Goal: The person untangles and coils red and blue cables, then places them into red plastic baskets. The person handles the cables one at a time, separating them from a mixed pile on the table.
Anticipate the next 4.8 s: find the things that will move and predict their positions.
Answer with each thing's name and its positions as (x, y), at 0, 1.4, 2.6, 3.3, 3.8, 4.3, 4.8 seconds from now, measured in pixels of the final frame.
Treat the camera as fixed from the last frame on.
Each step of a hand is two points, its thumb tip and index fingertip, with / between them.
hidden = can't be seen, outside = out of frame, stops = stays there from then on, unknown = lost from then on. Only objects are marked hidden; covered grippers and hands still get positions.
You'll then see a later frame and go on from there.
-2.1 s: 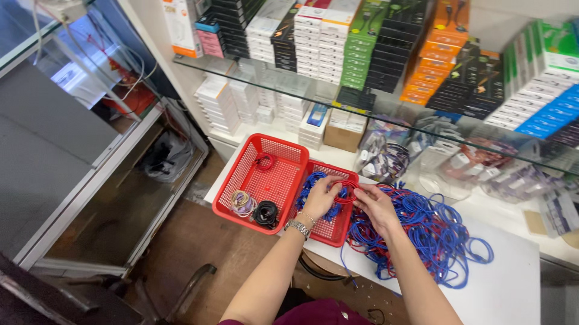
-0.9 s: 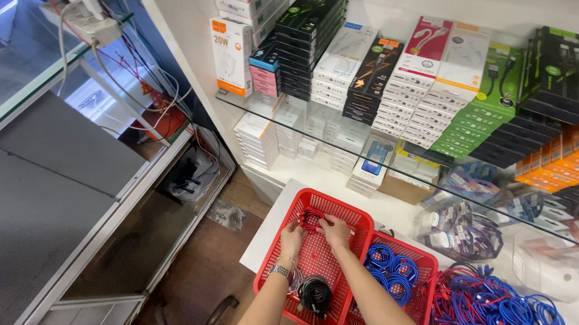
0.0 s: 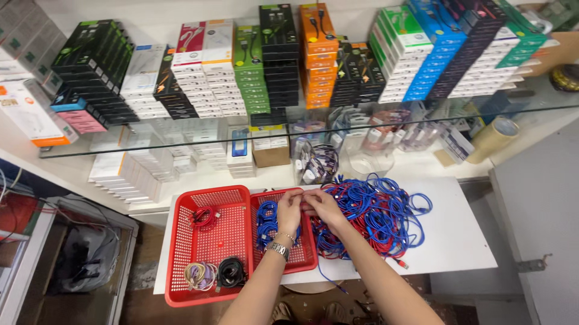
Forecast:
blue braided cable: hidden (362, 194) (344, 187) (331, 179) (346, 175) (334, 170) (332, 186)
left hand: (299, 195)/(302, 192) (321, 213)/(324, 206) (334, 176)/(339, 184) (314, 191)/(317, 192) (318, 175)/(330, 183) (298, 167)/(313, 172) (303, 162)/(313, 167)
right hand: (307, 195)/(303, 194) (372, 220)/(369, 215) (354, 197)/(354, 185) (350, 182)/(345, 186) (370, 191)/(364, 195) (383, 193)/(376, 200) (375, 205)/(363, 212)

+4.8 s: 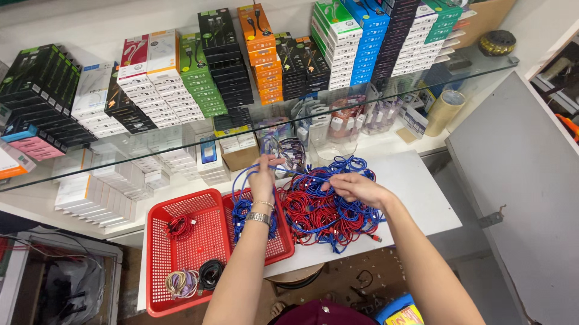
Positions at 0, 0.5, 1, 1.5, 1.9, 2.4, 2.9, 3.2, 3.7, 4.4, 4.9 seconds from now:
blue braided cable: (291, 172) (302, 163) (312, 157) (307, 176) (296, 161) (291, 180) (328, 176) (293, 167) (272, 164) (287, 173) (315, 171)
left hand: (263, 155)/(274, 158) (299, 158)/(310, 162) (289, 160)/(296, 166) (302, 175)/(302, 189) (273, 163)/(281, 168) (295, 178)/(291, 183) (315, 198)/(310, 209) (273, 151)/(280, 157) (270, 149)/(272, 145) (285, 176)/(276, 186) (308, 166)/(313, 186)
right hand: (330, 182)/(323, 190) (407, 172)/(408, 173) (348, 165)/(344, 164) (313, 177)/(310, 176) (328, 173)/(328, 180) (311, 197)/(310, 199) (362, 147)/(360, 141) (333, 180)/(334, 178) (298, 225)/(295, 221) (365, 165)/(359, 166) (375, 169)/(379, 174)

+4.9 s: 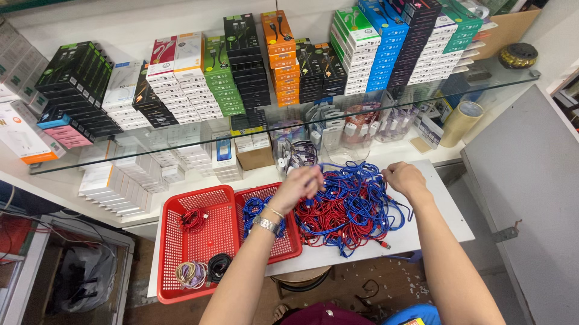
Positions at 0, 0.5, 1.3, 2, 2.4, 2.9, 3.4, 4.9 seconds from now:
blue braided cable: (322, 172) (277, 181) (296, 163) (317, 166) (322, 184) (300, 168) (308, 174) (325, 192)
left hand: (316, 166)/(320, 185) (261, 165)/(264, 171) (301, 159)/(307, 158) (320, 160)/(326, 164) (329, 178)/(326, 194) (315, 169)/(310, 175) (304, 162)/(311, 170) (322, 189)/(325, 191)
right hand: (382, 172)/(386, 178) (388, 199)/(386, 197) (312, 216)/(307, 224) (321, 200)/(315, 207) (351, 166)/(345, 170) (317, 199)/(312, 202) (319, 199)/(313, 200) (330, 191)/(326, 185)

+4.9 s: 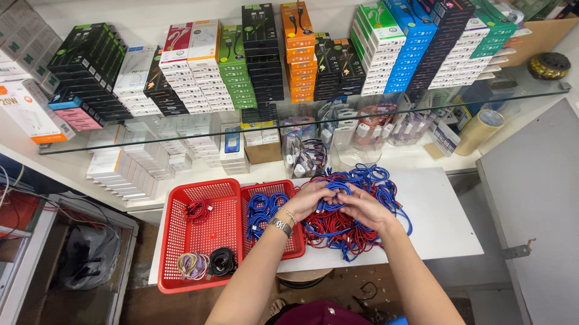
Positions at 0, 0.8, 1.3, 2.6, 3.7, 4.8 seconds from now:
blue braided cable: (335, 195) (312, 197) (274, 201) (281, 201) stops
red braided cable: hidden hidden hidden (338, 212) (347, 222) (328, 182)
left hand: (333, 193)/(335, 194) (295, 196)/(294, 190) (265, 209)/(263, 198) (333, 198)/(335, 197) (334, 210)/(331, 207) (328, 179)/(333, 176)
right hand: (341, 195)/(337, 188) (321, 195)/(320, 193) (282, 199)/(282, 195) (364, 208)/(371, 201) (373, 227)/(379, 221) (366, 172)/(359, 172)

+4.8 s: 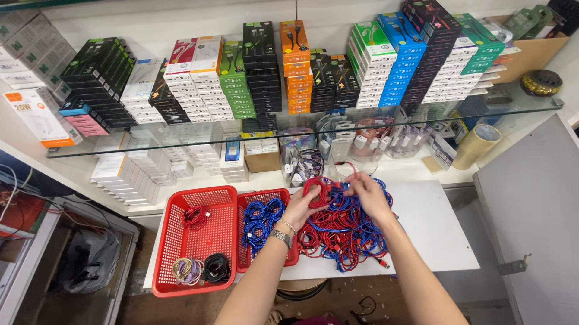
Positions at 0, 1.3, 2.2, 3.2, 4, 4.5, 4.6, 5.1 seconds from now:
red braided cable: (318, 190) (343, 189) (321, 182) (307, 181) (305, 177) (324, 190) (318, 180) (323, 196)
left hand: (317, 187)/(323, 185) (319, 212)/(323, 209) (317, 175)/(325, 183) (300, 175)/(312, 183) (296, 164)/(304, 167) (314, 188)/(320, 196) (310, 175)/(319, 177) (325, 191)/(319, 215)
right hand: (353, 181)/(348, 182) (376, 165)/(376, 170) (335, 191)/(329, 190) (359, 195)/(361, 168) (305, 219)/(302, 228) (340, 179)/(337, 181) (331, 188)/(327, 192) (341, 188)/(338, 189)

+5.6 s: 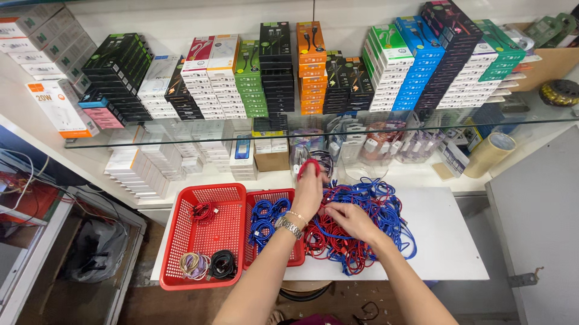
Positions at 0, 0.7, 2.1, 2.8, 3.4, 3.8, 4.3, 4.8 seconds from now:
red braided cable: (310, 170) (310, 175) (323, 190) (325, 203) (329, 199) (297, 198) (248, 204) (225, 206)
left hand: (321, 172)/(322, 168) (318, 175)/(318, 175) (317, 181)/(324, 185) (322, 198)/(325, 208) (325, 203)/(325, 193) (297, 195)/(289, 188) (238, 208)/(238, 203) (219, 212)/(220, 210)
right hand: (327, 212)/(324, 211) (319, 216)/(317, 223) (336, 200)/(329, 202) (326, 204)/(324, 191) (328, 198)/(329, 194) (306, 202)/(301, 197) (256, 201)/(254, 198) (231, 197)/(227, 194)

